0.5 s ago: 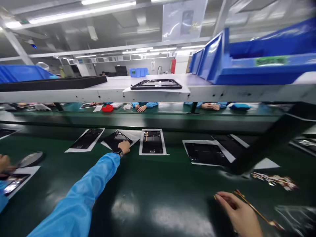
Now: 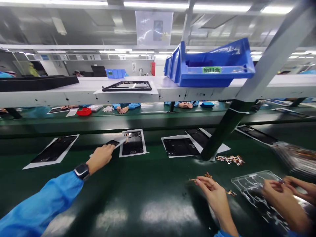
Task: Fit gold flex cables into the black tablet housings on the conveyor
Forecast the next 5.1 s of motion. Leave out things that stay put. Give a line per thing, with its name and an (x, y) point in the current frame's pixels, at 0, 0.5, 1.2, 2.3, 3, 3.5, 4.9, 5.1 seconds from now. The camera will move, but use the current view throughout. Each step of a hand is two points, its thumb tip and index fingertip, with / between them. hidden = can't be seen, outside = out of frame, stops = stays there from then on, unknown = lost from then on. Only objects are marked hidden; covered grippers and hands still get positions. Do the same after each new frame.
black tablet housing on white sheet: (112, 145) (151, 222) (145, 223) (145, 220) (147, 209) (147, 206) (138, 206) (138, 206)
gold flex cable: (195, 180) (185, 193) (136, 192) (135, 193) (138, 189) (139, 189) (132, 192) (132, 191)
left hand: (108, 156)/(113, 151) outside (135, 206)/(139, 201) (137, 209)/(140, 206) (139, 214)/(142, 211) (139, 213)/(142, 211) (133, 219)/(137, 204) (133, 220)/(138, 203)
right hand: (197, 180)/(197, 179) (197, 193)/(198, 189) (143, 183)/(141, 186) (141, 185)/(143, 179) (142, 185)/(145, 179) (142, 185)/(145, 179) (145, 212)/(142, 212) (142, 213)/(140, 216)

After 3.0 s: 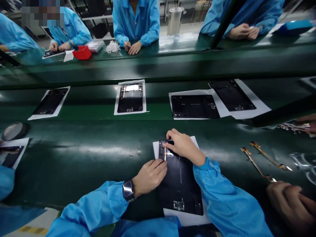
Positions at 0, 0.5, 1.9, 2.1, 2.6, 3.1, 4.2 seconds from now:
black tablet housing on white sheet: (180, 178) (180, 177) (176, 175) (177, 175) (174, 174) stops
left hand: (165, 171)/(167, 168) (165, 171)/(167, 168) (160, 175)/(163, 164) (160, 175)/(164, 163) (159, 175)/(163, 162) (160, 177)/(162, 159) (160, 178)/(162, 159)
right hand: (165, 145)/(169, 140) (165, 145)/(169, 139) (173, 173)/(169, 171) (169, 172)/(166, 173) (166, 172)/(162, 172) (165, 174)/(162, 170) (162, 172)/(160, 171)

